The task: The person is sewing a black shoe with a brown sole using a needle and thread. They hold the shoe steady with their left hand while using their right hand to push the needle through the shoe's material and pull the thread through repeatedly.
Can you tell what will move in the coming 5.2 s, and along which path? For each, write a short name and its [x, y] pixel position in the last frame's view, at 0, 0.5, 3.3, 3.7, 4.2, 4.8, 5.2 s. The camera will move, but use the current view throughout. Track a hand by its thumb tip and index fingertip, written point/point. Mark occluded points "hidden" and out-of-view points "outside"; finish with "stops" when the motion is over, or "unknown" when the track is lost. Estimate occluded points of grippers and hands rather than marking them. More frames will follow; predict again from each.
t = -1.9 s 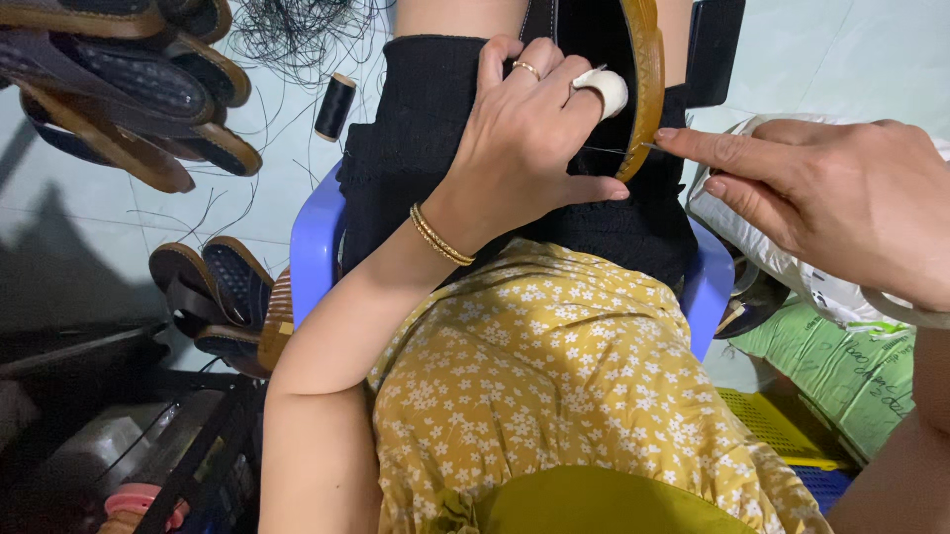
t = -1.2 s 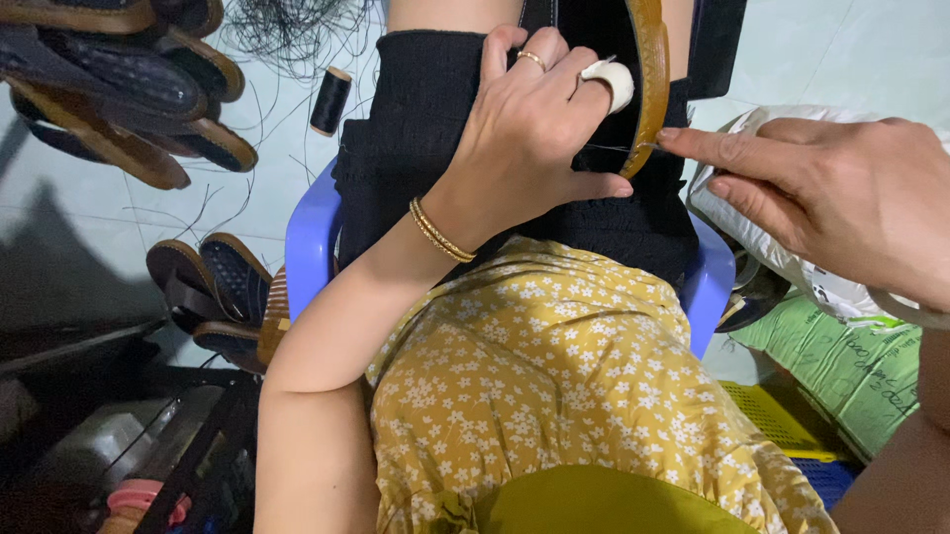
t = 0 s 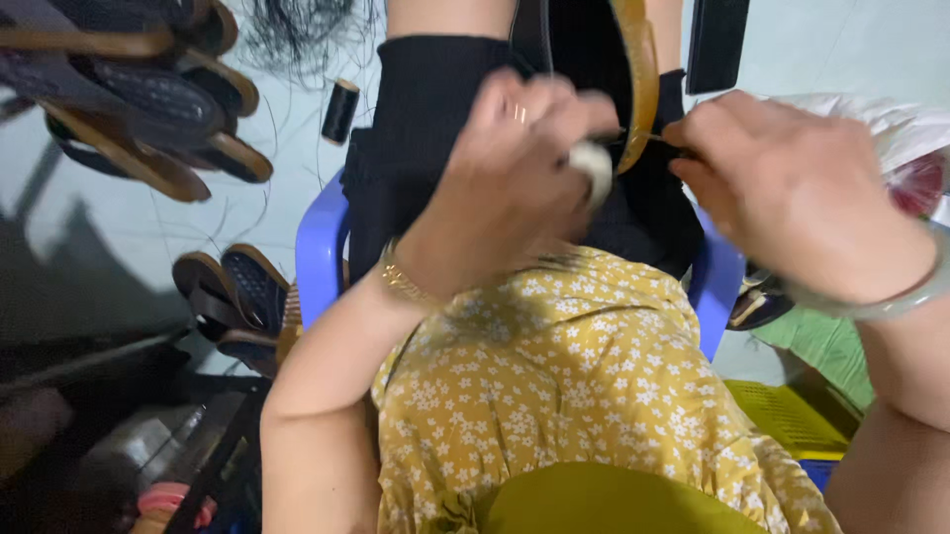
black sandal with brown sole: [597, 52] [586, 50] [584, 44] [584, 44] [590, 41] [610, 22] [593, 43]
wooden-handled sewing awl: [675, 142] [690, 146] [911, 155] [749, 124] [703, 149] [699, 149] [727, 131]
black stitching thread: [600, 147] [593, 153] [497, 87] [480, 120] [576, 132] [603, 137] [588, 122]
left hand: [586, 178]/[597, 157] [586, 196]/[579, 145] [430, 20]/[430, 12] [193, 80]/[228, 55] [594, 173]/[540, 80] [630, 202]/[608, 83] [607, 250]/[585, 232]
right hand: [680, 169]/[691, 146] [660, 152]/[636, 121] [832, 134]/[803, 177] [735, 164]/[707, 102] [723, 173]/[664, 115] [690, 171]/[656, 137] [658, 297]/[667, 175]

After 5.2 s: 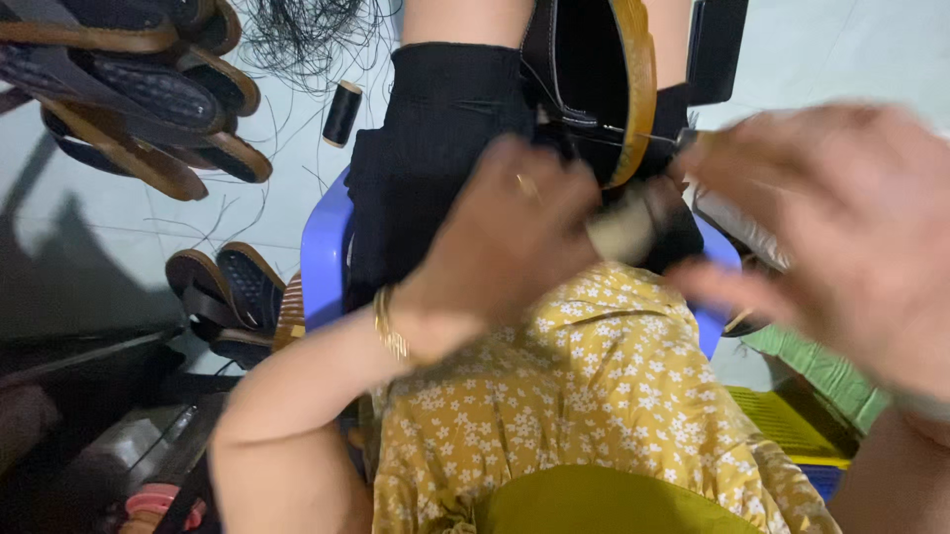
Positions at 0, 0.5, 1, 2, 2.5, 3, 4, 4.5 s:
black sandal with brown sole: [597, 62] [597, 62] [600, 74] [602, 86] [587, 81] stops
wooden-handled sewing awl: [701, 145] [701, 145] [701, 165] [701, 195] [857, 249] hidden hidden [709, 201]
black stitching thread: [591, 141] [588, 172] hidden hidden [714, 190] [531, 105] [763, 115] [627, 184]
left hand: [608, 265]/[587, 247] [627, 277]/[606, 268] [560, 265]/[559, 259] [572, 210]/[584, 135] [584, 143]/[618, 108] [480, 88]/[468, 86] [567, 170]/[609, 144] [447, 25]/[458, 28]
right hand: [657, 311]/[667, 194] [623, 228]/[696, 269] [627, 202]/[637, 150] [669, 205]/[645, 154] [792, 260]/[789, 234] [686, 181]/[686, 207] unknown

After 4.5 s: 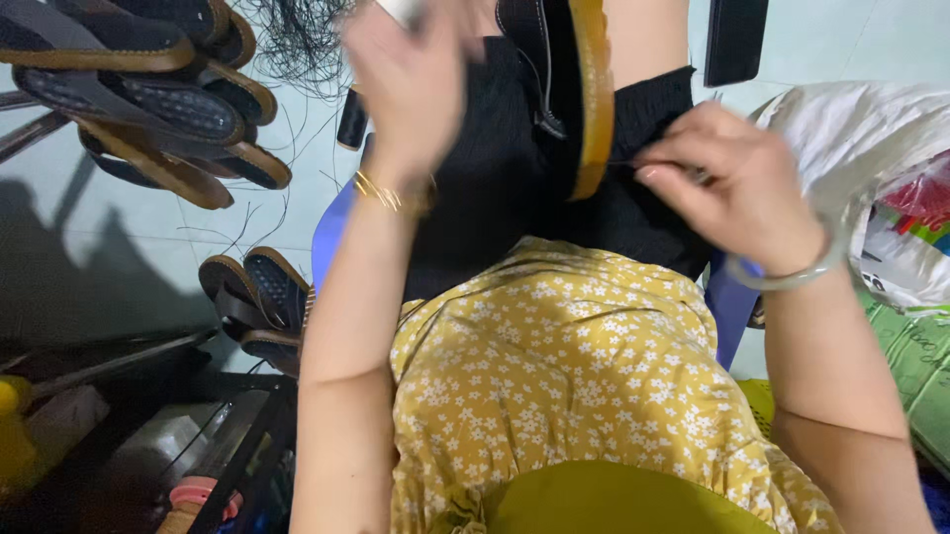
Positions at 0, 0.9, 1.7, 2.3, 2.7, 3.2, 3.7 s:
black sandal with brown sole: [567, 67] [567, 67] [591, 40] [595, 43] [581, 56] [586, 63] [592, 53]
wooden-handled sewing awl: [701, 175] [892, 82] [712, 156] [704, 166] [672, 151] [673, 153] [705, 167]
black stitching thread: [623, 163] [484, 130] [586, 140] [590, 142] [575, 137] [584, 147] [588, 136]
left hand: [424, 8]/[435, 11] [150, 85]/[171, 60] [620, 196]/[553, 119] [612, 194]/[575, 99] [551, 239]/[545, 246] [573, 159]/[564, 112] [581, 191]/[594, 93]
right hand: [650, 176]/[654, 160] [819, 113]/[820, 68] [703, 182]/[654, 120] [667, 166]/[653, 139] [669, 167]/[677, 150] [655, 158]/[634, 121] [700, 187]/[653, 122]

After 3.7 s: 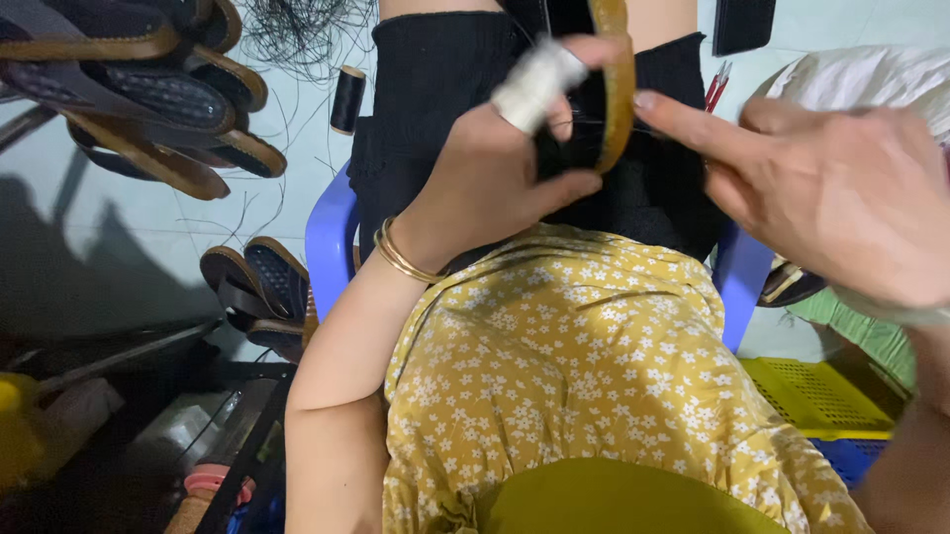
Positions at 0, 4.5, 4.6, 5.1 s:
wooden-handled sewing awl: [712, 154] [653, 82] [678, 52] [677, 165]
black stitching thread: [588, 123] hidden [511, 142] [542, 136]
right hand: [707, 175]/[658, 106] [614, 89]/outside [625, 69]/[664, 27] [680, 198]/[649, 144]

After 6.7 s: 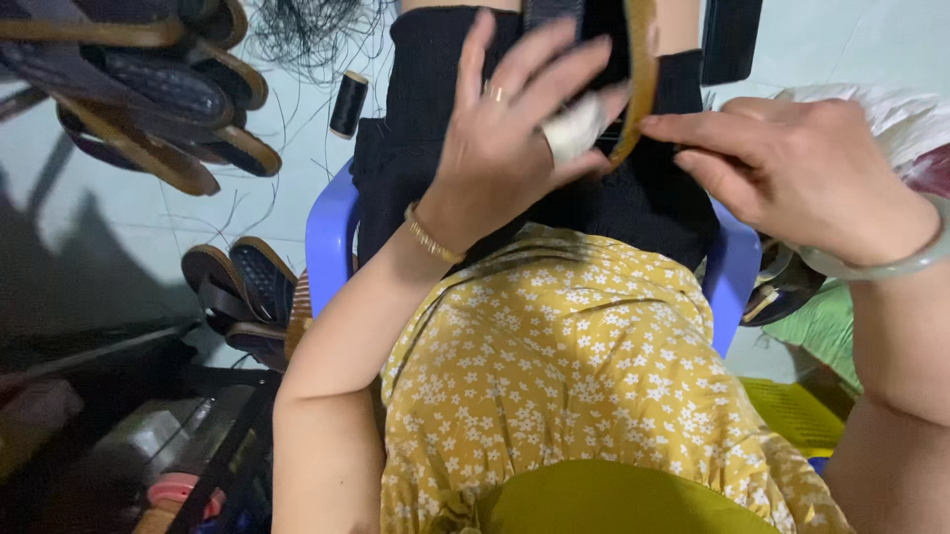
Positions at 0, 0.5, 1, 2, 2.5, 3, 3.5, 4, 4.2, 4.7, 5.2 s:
black sandal with brown sole: [609, 44] [580, 63] [581, 64] [566, 66] [574, 69] [576, 60] [555, 52] [555, 52] [555, 52] [555, 52] [577, 53]
wooden-handled sewing awl: [701, 151] [638, 154] [640, 164] [730, 230] [646, 189] [661, 184] [676, 178] [779, 193] [824, 85] [684, 161] [688, 162]
black stitching thread: hidden hidden hidden [508, 96] [496, 75] [751, 85] [513, 103] [514, 99] [520, 108] [534, 129] [577, 138]
left hand: [607, 166]/[620, 77] [582, 198]/[561, 163] [570, 173]/[539, 179] [455, 57]/[460, 27] [557, 160]/[545, 162] [544, 142]/[580, 106] outside/[439, 36] outside [586, 184]/[541, 165] [473, 110]/[437, 76] [625, 198]/[550, 114]
right hand: [681, 162]/[652, 131] [656, 179]/[616, 120] [640, 165]/[615, 126] [694, 238]/[674, 210] [633, 151]/[618, 162] [865, 97]/[920, 41] [617, 182]/[620, 183] [778, 167]/[751, 206] [737, 83]/[762, 66] [671, 180]/[628, 124] [676, 183]/[636, 126]

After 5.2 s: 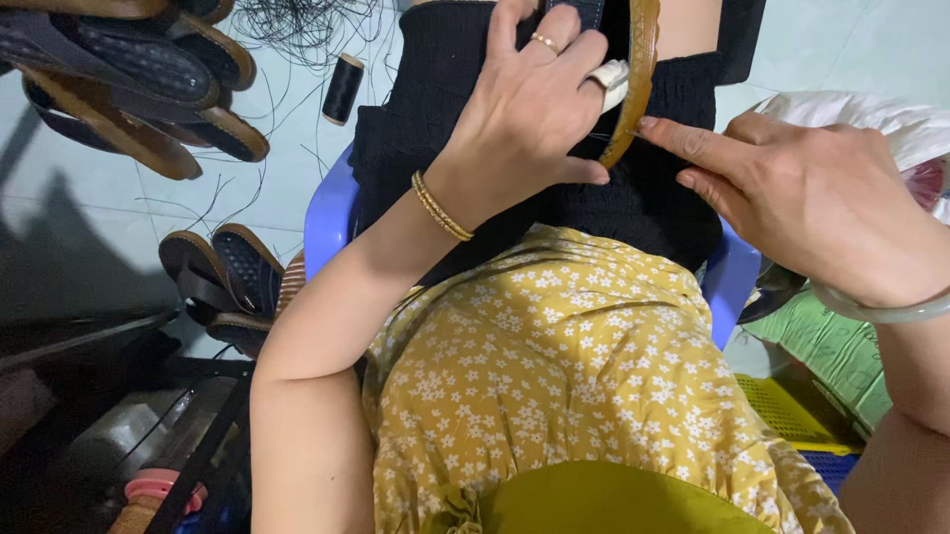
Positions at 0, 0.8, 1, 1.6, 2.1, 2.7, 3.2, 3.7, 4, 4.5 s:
black sandal with brown sole: [615, 47] [637, 46] [624, 50] [629, 64] [632, 70] [622, 64] [614, 62] [617, 59] [624, 59] [604, 67]
wooden-handled sewing awl: [705, 166] [706, 154] [704, 161] [689, 138] [683, 138] [658, 127] [664, 142] [784, 198] [850, 228] [751, 175]
black stitching thread: [597, 136] hidden hidden [611, 133] hidden hidden hidden hidden [698, 159] [553, 76]
left hand: [646, 201]/[569, 111] [618, 177]/[622, 73] [602, 166]/[598, 112] [650, 195]/[644, 48] [615, 179]/[645, 52] [608, 159]/[630, 45] [593, 144]/[607, 136] [601, 166]/[670, 91] [658, 117]/[583, 128] [499, 50]/[455, 37]
right hand: [692, 186]/[653, 127] [659, 162]/[667, 141] [664, 160]/[669, 137] [691, 160]/[657, 101] [679, 157]/[662, 97] [645, 148]/[641, 80] [667, 153]/[647, 97] [740, 194]/[672, 129] [850, 231]/[772, 181] [679, 198]/[715, 169]

